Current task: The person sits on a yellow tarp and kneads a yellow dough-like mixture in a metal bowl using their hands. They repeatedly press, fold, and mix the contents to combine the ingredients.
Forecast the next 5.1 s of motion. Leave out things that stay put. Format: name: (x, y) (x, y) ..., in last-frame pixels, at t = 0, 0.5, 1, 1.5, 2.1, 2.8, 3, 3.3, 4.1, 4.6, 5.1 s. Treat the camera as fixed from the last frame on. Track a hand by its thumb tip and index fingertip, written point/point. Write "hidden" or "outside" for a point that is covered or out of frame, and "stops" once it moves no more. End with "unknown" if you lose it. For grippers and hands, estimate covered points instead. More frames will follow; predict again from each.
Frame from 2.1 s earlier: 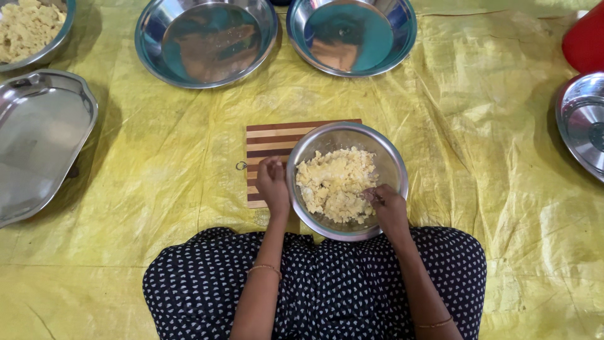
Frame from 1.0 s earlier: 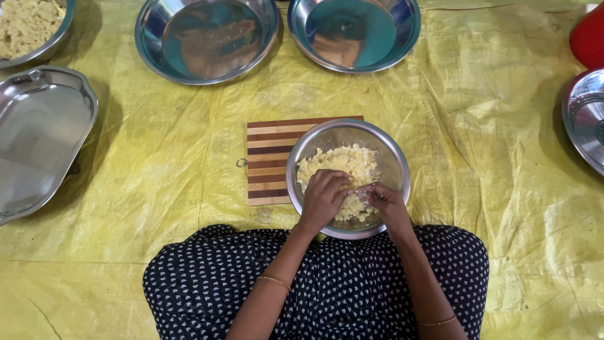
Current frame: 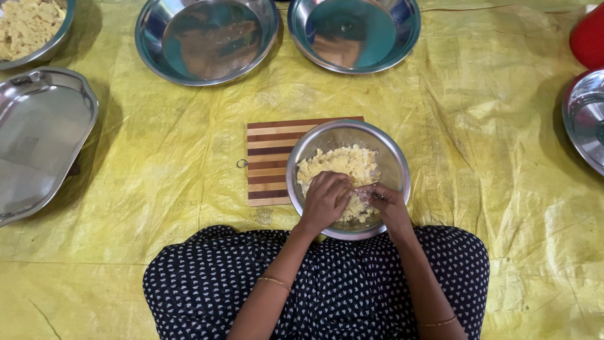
left hand: (350, 192)/(351, 188) (352, 193)/(350, 189) (352, 193)/(350, 189) (295, 167)/(290, 160) (290, 169)/(279, 169) (298, 163)/(298, 160) stops
right hand: (368, 198)/(361, 193) (368, 199)/(361, 195) (368, 199)/(360, 195) (370, 200)/(361, 191) (362, 195)/(365, 184) (323, 161)/(350, 155) (327, 159)/(350, 146) (325, 159)/(342, 159) (372, 174)/(376, 168) (361, 184)/(379, 173) (339, 216)/(371, 176)

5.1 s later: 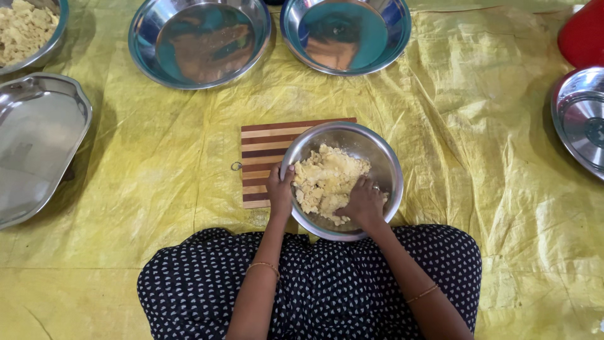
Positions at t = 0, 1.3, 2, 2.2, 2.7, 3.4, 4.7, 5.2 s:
crumbly yellow dough: (330, 182) (335, 186) (333, 185) (330, 185) (329, 184) (335, 186) (344, 183) (346, 182)
right hand: (334, 217)/(366, 177) (371, 182)/(377, 179) (356, 186)/(363, 174) (330, 214)/(338, 173) (344, 189)/(339, 182) (361, 187)/(355, 171) (308, 192)/(304, 162) (315, 191)/(304, 166)

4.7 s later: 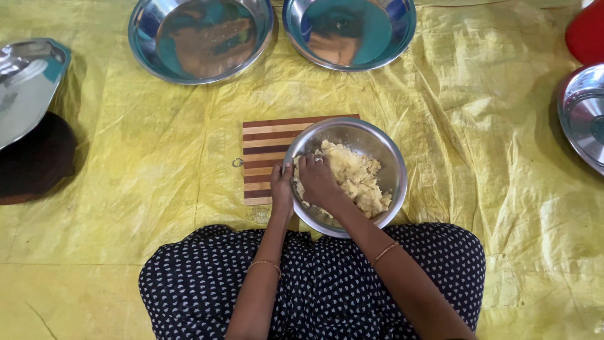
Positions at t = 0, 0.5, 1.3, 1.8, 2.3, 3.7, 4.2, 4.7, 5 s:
right hand: (310, 190)/(306, 159) (317, 189)/(306, 163) (394, 179)/(394, 156) (381, 187)/(387, 150) (385, 179)/(382, 166) (345, 178)/(349, 160) (361, 171)/(368, 156) (379, 179)/(384, 171) (373, 177)/(374, 177)

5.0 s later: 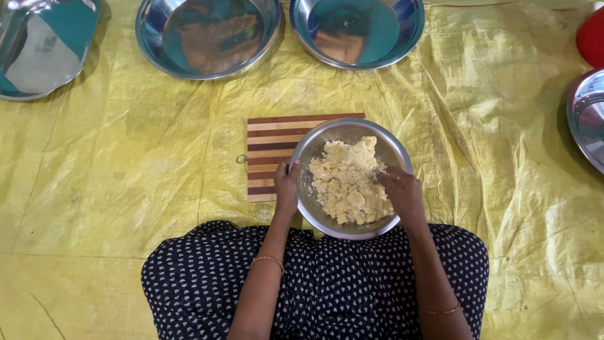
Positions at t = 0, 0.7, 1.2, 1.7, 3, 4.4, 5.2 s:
right hand: (378, 177)/(378, 177) (356, 177)/(359, 157) (352, 192)/(338, 171) (358, 223)/(387, 176) (378, 190)/(394, 160) (346, 200)/(352, 181) (380, 195)/(384, 180)

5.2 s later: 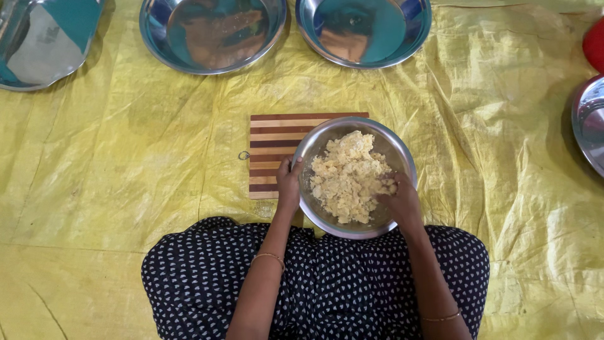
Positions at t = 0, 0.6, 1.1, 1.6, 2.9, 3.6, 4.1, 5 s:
right hand: (382, 195)/(386, 180) (380, 192)/(382, 181) (405, 187)/(398, 179) (379, 190)/(378, 174) (362, 158)/(351, 156) (365, 163)/(364, 157) (364, 164)/(365, 162) (362, 168)/(368, 160)

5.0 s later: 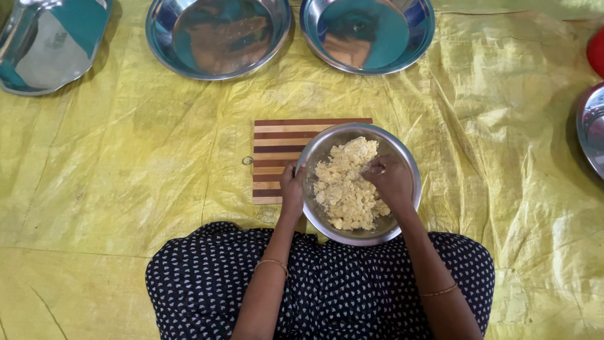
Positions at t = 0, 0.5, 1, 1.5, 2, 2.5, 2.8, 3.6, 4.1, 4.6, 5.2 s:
right hand: (365, 173)/(371, 166) (338, 158)/(363, 131) (345, 192)/(351, 173) (387, 180)/(399, 159) (354, 191)/(372, 169) (371, 182)/(379, 162) (368, 179)/(383, 162) (370, 183)/(371, 169) (400, 177)/(392, 178) (391, 179)/(388, 172) (345, 201)/(348, 189)

